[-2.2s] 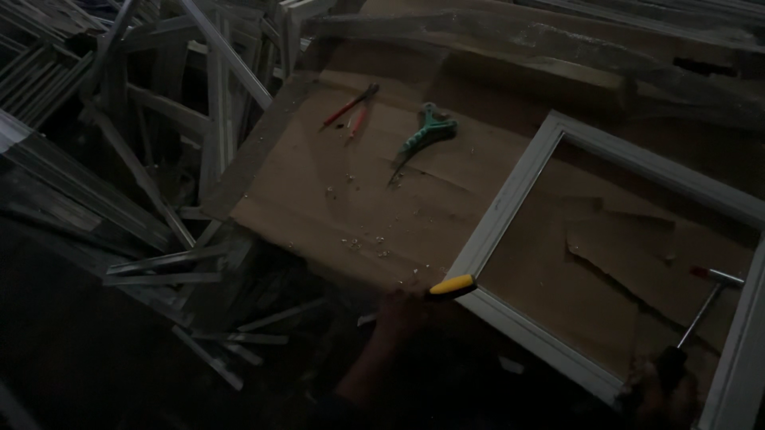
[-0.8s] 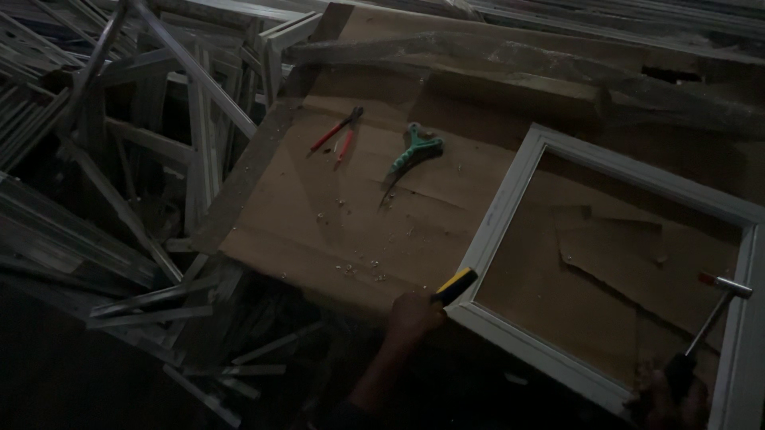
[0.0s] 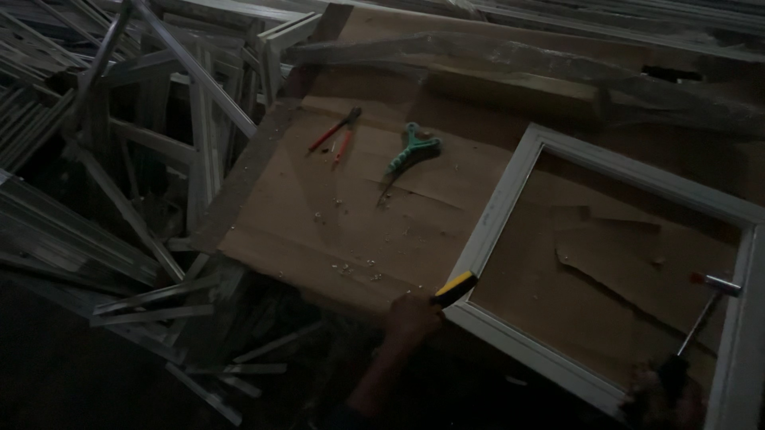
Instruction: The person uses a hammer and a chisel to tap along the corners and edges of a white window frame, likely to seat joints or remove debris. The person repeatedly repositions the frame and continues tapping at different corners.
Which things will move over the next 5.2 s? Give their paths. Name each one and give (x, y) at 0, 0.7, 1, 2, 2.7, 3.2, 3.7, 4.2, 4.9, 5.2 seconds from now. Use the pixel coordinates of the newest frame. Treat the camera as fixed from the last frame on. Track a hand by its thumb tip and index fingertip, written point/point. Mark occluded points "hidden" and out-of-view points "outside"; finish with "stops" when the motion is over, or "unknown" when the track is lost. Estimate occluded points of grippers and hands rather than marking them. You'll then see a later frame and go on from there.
yellow and black handled chisel: (433, 301) (453, 294) (520, 297) (472, 279) (468, 279) (470, 281) (469, 280) (470, 282) (467, 282) (461, 280)
small red-tipped hammer: (690, 338) (661, 334) (635, 323) (607, 320) (607, 319) (594, 326) (585, 329) (587, 326) (570, 329) (567, 328)
left hand: (439, 314)/(434, 308) (465, 302)/(459, 290) (526, 300)/(544, 282) (485, 281)/(486, 262) (484, 281)/(476, 272) (486, 283)/(480, 275) (486, 280)/(477, 275) (486, 282)/(477, 273) (483, 284)/(476, 276) (477, 283)/(470, 277)
right hand: (646, 359)/(649, 360) (637, 375)/(634, 373) (624, 371)/(615, 367) (604, 373)/(593, 389) (601, 363)/(591, 370) (596, 372)/(588, 376) (588, 369)/(575, 375) (590, 365)/(577, 379) (569, 374)/(568, 391) (570, 371)/(567, 386)

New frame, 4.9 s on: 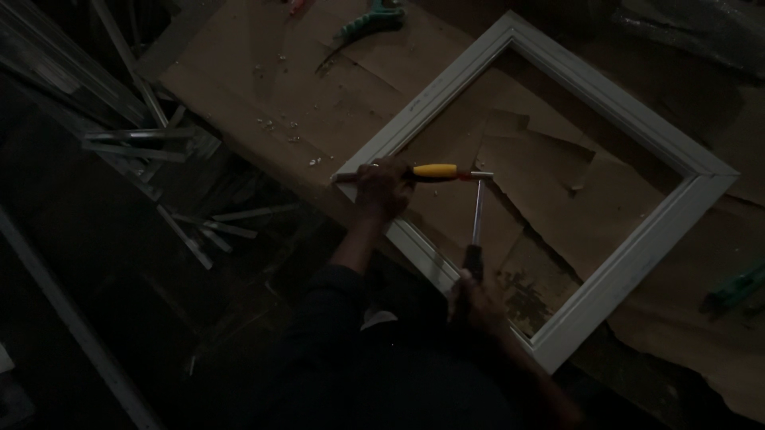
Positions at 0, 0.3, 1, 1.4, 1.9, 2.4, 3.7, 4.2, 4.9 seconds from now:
white square window frame: (533, 186) (533, 186) (533, 186) (533, 186) (533, 186) (533, 186) (533, 186) (533, 186) (489, 218)
yellow and black handled chisel: (398, 174) (395, 172) (392, 207) (322, 189) (337, 197) (375, 207) (367, 195) (351, 218) (383, 330)
small red-tipped hammer: (476, 239) (476, 239) (509, 237) (521, 249) (549, 276) (555, 276) (544, 280) (653, 429) (567, 378)
left hand: (413, 180)/(410, 171) (409, 179)/(406, 172) (401, 203)/(399, 196) (327, 194)/(317, 186) (334, 208)/(331, 201) (378, 211)/(385, 203) (368, 201)/(374, 193) (355, 225)/(357, 214) (387, 340)/(387, 324)
right hand: (457, 275)/(453, 291) (461, 275)/(456, 288) (468, 281)/(467, 293) (475, 289)/(474, 300) (496, 302)/(513, 300) (498, 299)/(518, 295) (498, 301)/(504, 301) (578, 419)/outside (508, 391)/(519, 390)

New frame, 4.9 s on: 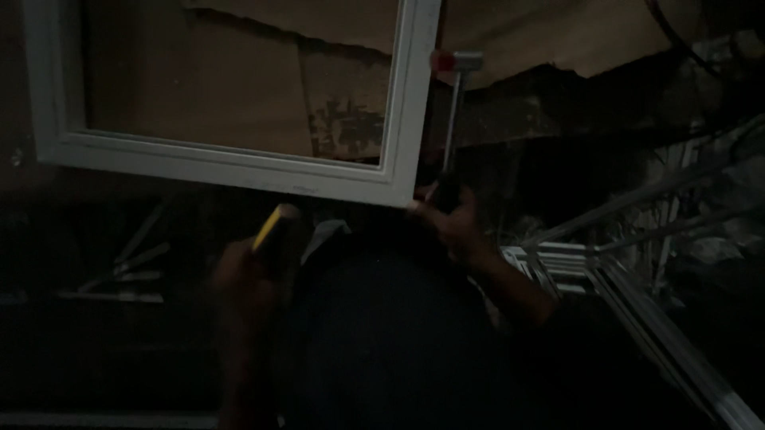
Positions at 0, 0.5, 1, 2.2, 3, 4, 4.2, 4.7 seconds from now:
white square window frame: (239, 54) (206, 56) (182, 31) (241, 86) (220, 61) (182, 62) (182, 63) (130, 125)
yellow and black handled chisel: (263, 251) (307, 243) (253, 266) (207, 302) (212, 286) (235, 273) (266, 262) (266, 272)
small red-tipped hammer: (451, 155) (355, 190) (283, 191) (430, 13) outside (427, 56) (418, 60) (311, 183)
left hand: (274, 256)/(264, 242) (334, 244)/(319, 236) (276, 279)/(280, 259) (215, 281)/(215, 282) (217, 264)/(222, 269) (224, 258)/(232, 262) (250, 240)/(257, 246) (275, 248)/(285, 252)
right hand: (409, 208)/(421, 198) (371, 254)/(362, 233) (343, 172)/(326, 154) (446, 73)/(451, 55) (438, 49)/(456, 31) (420, 113)/(427, 89) (419, 117)/(419, 81) (344, 232)/(333, 203)

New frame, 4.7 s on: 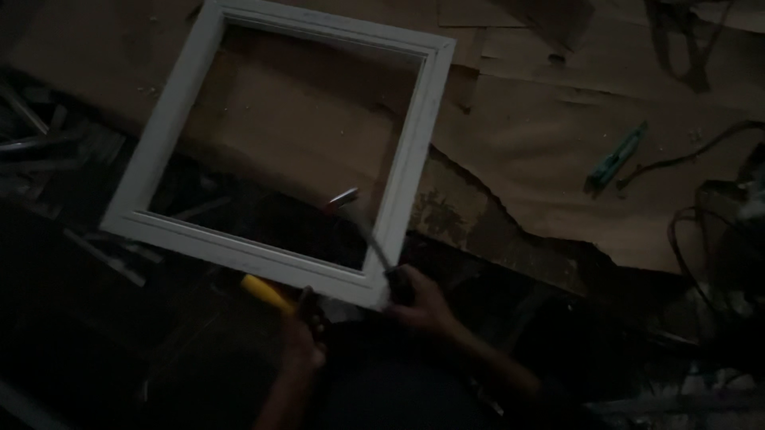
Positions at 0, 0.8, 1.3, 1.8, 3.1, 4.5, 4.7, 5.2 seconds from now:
white square window frame: (287, 149) (262, 155) (344, 136) (440, 140) (395, 85) stops
yellow and black handled chisel: (290, 308) (260, 303) (234, 278) (283, 167) (326, 134) (357, 135) (347, 128) (322, 113)
small red-tipped hammer: (379, 253) (330, 192) (357, 225) (390, 199) (429, 137) (432, 145) (408, 133) (389, 133)
left hand: (312, 291)/(315, 300) (285, 291)/(274, 283) (262, 270)/(260, 257) (312, 161)/(306, 158) (329, 147)/(334, 128) (363, 138)/(372, 120) (354, 131)/(362, 112) (334, 113)/(333, 96)
right hand: (384, 306)/(386, 278) (362, 198)/(351, 184) (394, 229)/(389, 227) (405, 225)/(403, 206) (405, 146)/(415, 145) (421, 180)/(423, 188) (396, 170)/(401, 180) (382, 173)/(383, 181)

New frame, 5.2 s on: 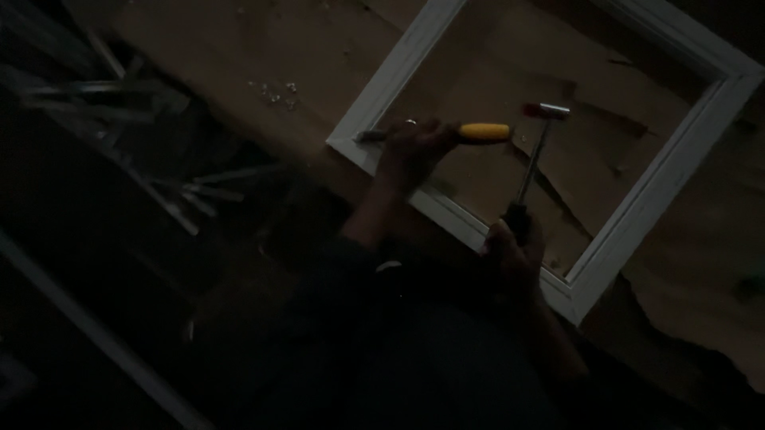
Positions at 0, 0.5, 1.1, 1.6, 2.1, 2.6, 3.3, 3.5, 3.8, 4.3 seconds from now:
white square window frame: (550, 119) (550, 119) (550, 119) (550, 119) (550, 119) (550, 119) (550, 119) (550, 119) (540, 134) (604, 132)
yellow and black handled chisel: (436, 134) (392, 139) (297, 141) (290, 131) (305, 139) (306, 138) (410, 166) (483, 164) (487, 139) (487, 139)
small red-tipped hammer: (525, 189) (539, 193) (546, 207) (548, 212) (538, 213) (546, 345) (700, 374) (759, 329) outside outside
left hand: (452, 140)/(458, 121) (399, 147)/(392, 141) (326, 139)/(301, 115) (311, 140)/(296, 145) (317, 155)/(306, 149) (317, 153)/(306, 141) (422, 181)/(426, 160) (482, 185)/(504, 162) (523, 319)/(544, 271) (565, 333)/(601, 303)
right hand: (498, 224)/(494, 230) (482, 220)/(485, 221) (477, 227)/(484, 213) (479, 231)/(491, 214) (478, 237)/(501, 224) (474, 342)/(491, 341) (624, 363)/(663, 368) (650, 326)/(677, 328) (568, 353)/(573, 347) (634, 355)/(586, 312)

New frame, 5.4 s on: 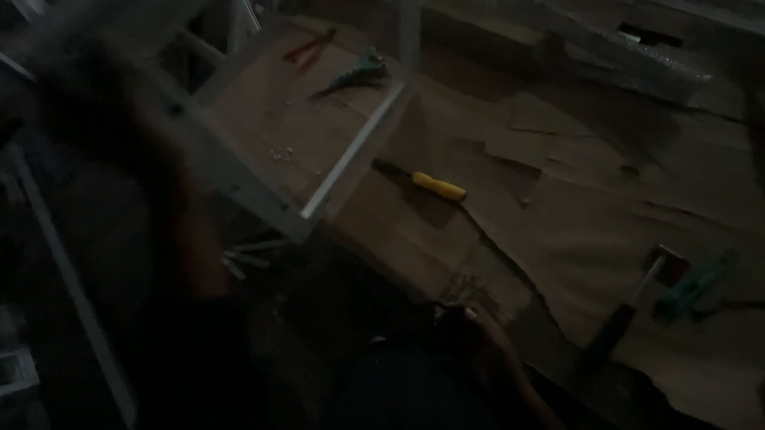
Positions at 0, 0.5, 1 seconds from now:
white square window frame: (227, 78) (181, 282) (149, 424)
right hand: (475, 302)/(442, 301) (397, 290)/(388, 288) (210, 369)/(224, 357)

